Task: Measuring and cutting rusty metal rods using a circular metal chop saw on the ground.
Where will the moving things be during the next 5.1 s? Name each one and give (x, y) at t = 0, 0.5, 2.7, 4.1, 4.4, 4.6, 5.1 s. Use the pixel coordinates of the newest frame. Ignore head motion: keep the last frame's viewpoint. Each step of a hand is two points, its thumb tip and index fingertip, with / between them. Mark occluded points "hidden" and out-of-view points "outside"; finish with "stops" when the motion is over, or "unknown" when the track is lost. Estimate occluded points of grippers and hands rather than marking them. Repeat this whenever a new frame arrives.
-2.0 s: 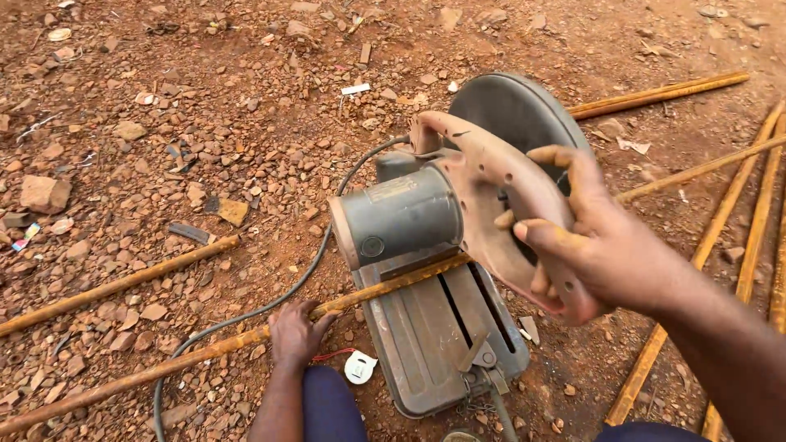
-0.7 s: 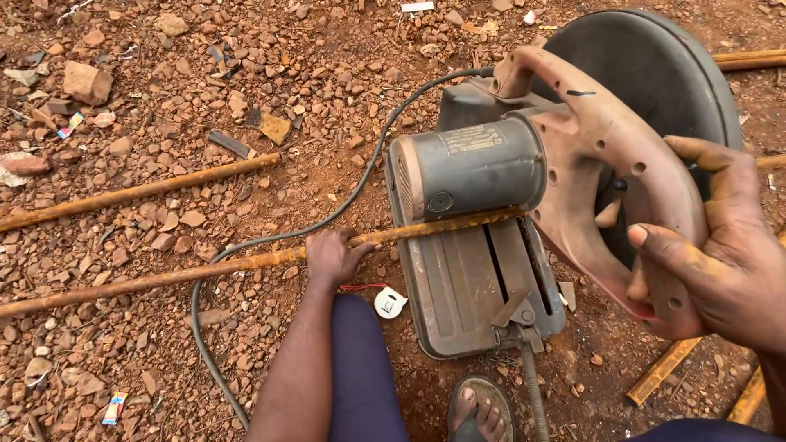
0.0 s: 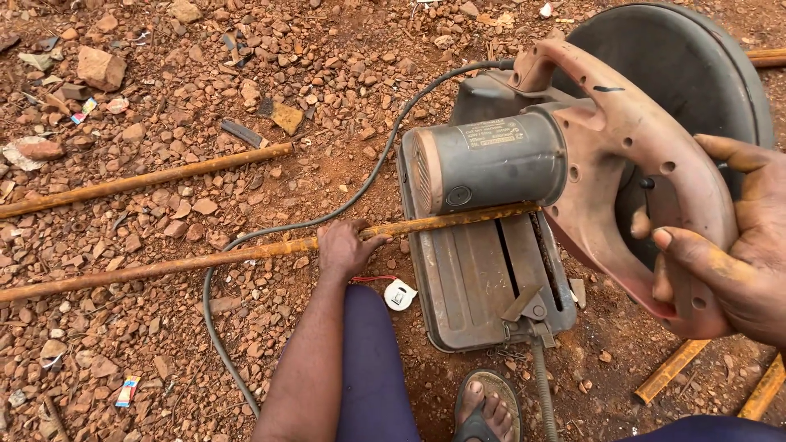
chop saw with hinged head and red handle: (608, 166) (607, 166) outside stops
long rusty metal rod: (264, 252) (255, 251) (311, 251) hidden (356, 245) (427, 232) (361, 239)
left hand: (391, 242)/(367, 226) (391, 240)/(367, 223) (383, 245)/(357, 243) unknown
right hand: (665, 234)/(677, 152) (661, 253)/(684, 175) outside/(768, 24) (642, 260)/(649, 251) (622, 262)/(624, 252) (620, 272)/(629, 260) (573, 307)/(575, 280)

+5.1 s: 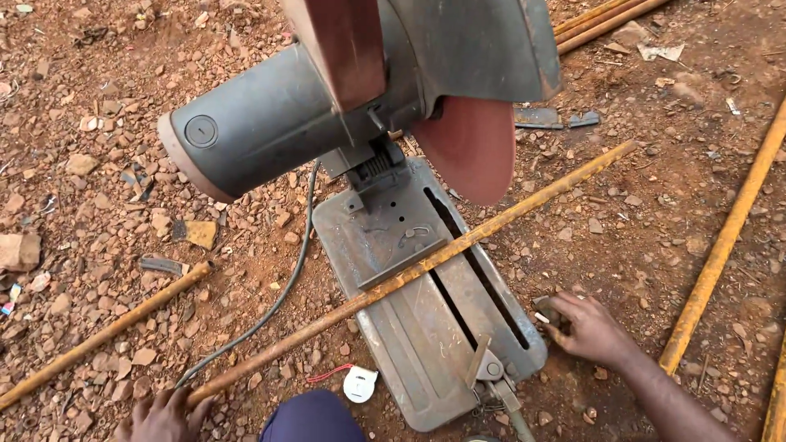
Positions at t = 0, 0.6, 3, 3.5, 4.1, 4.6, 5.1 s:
long rusty metal rod: (319, 325) (341, 317) (143, 401) stops
white tape measure with red strap: (360, 384) (360, 384) (367, 313) (383, 308) (271, 346) (278, 345) (219, 375)
small white chalk piece: (542, 318) (566, 316) hidden hidden (599, 242) (475, 326) (326, 315)
left hand: (212, 401)/(184, 388) (392, 332)/(368, 319) unknown
right hand: (546, 332)/(541, 300) (569, 327)/(564, 312) (675, 128)/(677, 132) (665, 138)/(667, 142) (598, 242)/(594, 230) (468, 333)/(478, 320) (318, 324)/(322, 320)

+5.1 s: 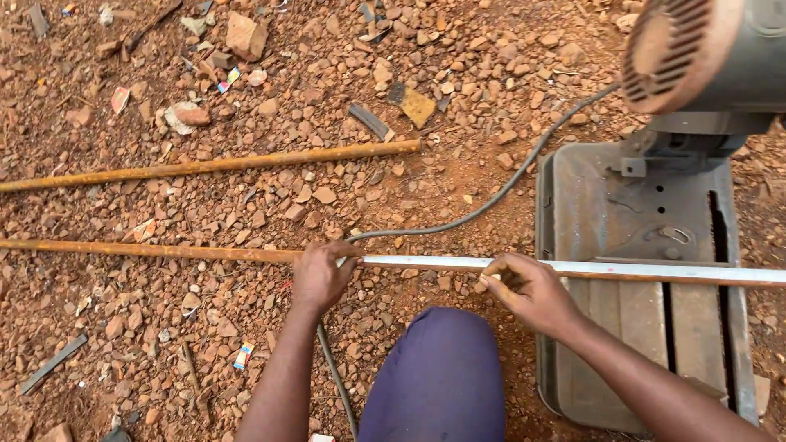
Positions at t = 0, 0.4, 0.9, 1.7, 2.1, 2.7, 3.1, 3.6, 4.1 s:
long rusty metal rod: (295, 257) (295, 257) (295, 257) (295, 257) (295, 257) (295, 257) (295, 257) (403, 269) (451, 283)
white tape measure with red strap: (343, 262) (355, 266) (354, 270) (371, 275) (510, 317) (488, 313) (488, 324) (488, 338) (488, 338)
small white chalk piece: (494, 279) (425, 270) (419, 268) (527, 395) outside outside (751, 384) (764, 389) (759, 396)
left hand: (359, 264)/(360, 258) (366, 265)/(363, 258) (365, 265)/(363, 258) (392, 277)/(370, 224) (527, 322)/(512, 323) (511, 319)/(500, 316) (547, 343)/(512, 304) (335, 280)/(341, 243) (410, 290)/(399, 283)
right hand: (486, 284)/(488, 282) (424, 278)/(424, 269) (423, 277)/(427, 273) (532, 407)/(534, 395) outside outside (749, 394)/(749, 386) (762, 404)/(769, 407) outside

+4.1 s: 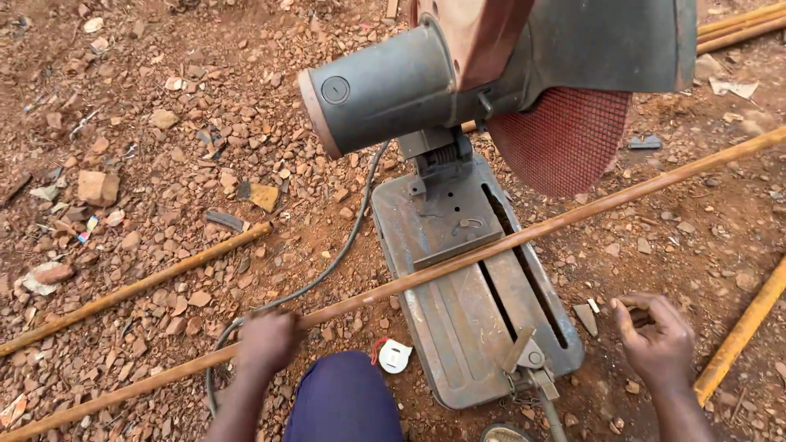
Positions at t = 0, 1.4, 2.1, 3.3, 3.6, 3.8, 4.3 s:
chop saw with hinged head and red handle: (497, 68) (472, 74) (527, 184) (539, 170) (535, 178) (533, 181) (533, 195)
long rusty metal rod: (338, 309) (278, 319) (228, 331) (230, 326) stops
left hand: (306, 332)/(296, 330) (306, 307)/(285, 312) (311, 301)/(287, 311) (314, 299)/(292, 300) stops
right hand: (618, 305)/(623, 302) (535, 3)/outside (600, 271)/(600, 207) (603, 238)/(623, 193) (600, 254)/(611, 207) (589, 266)/(586, 223) (599, 284)/(619, 226)

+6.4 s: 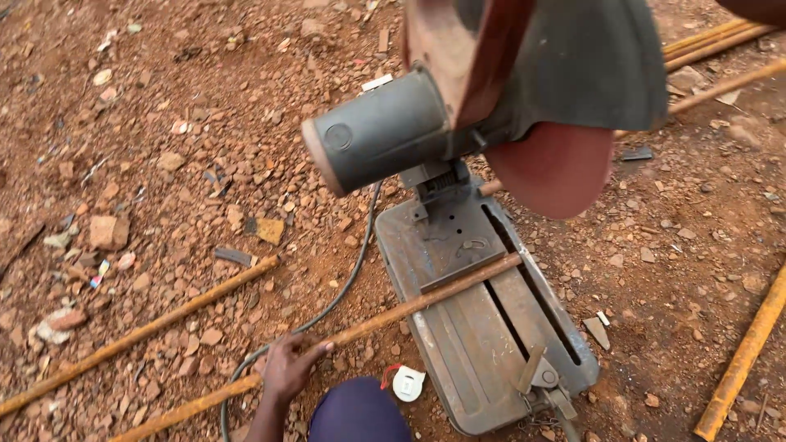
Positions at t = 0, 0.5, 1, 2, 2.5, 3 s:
long rusty metal rod: (276, 372) (330, 355) (330, 355) (330, 331) (343, 318) (343, 318)
left hand: (330, 349)/(316, 350) (267, 263)/(262, 270) (252, 203)/(277, 215) (391, 309)/(378, 283) (428, 403)/(419, 392) outside

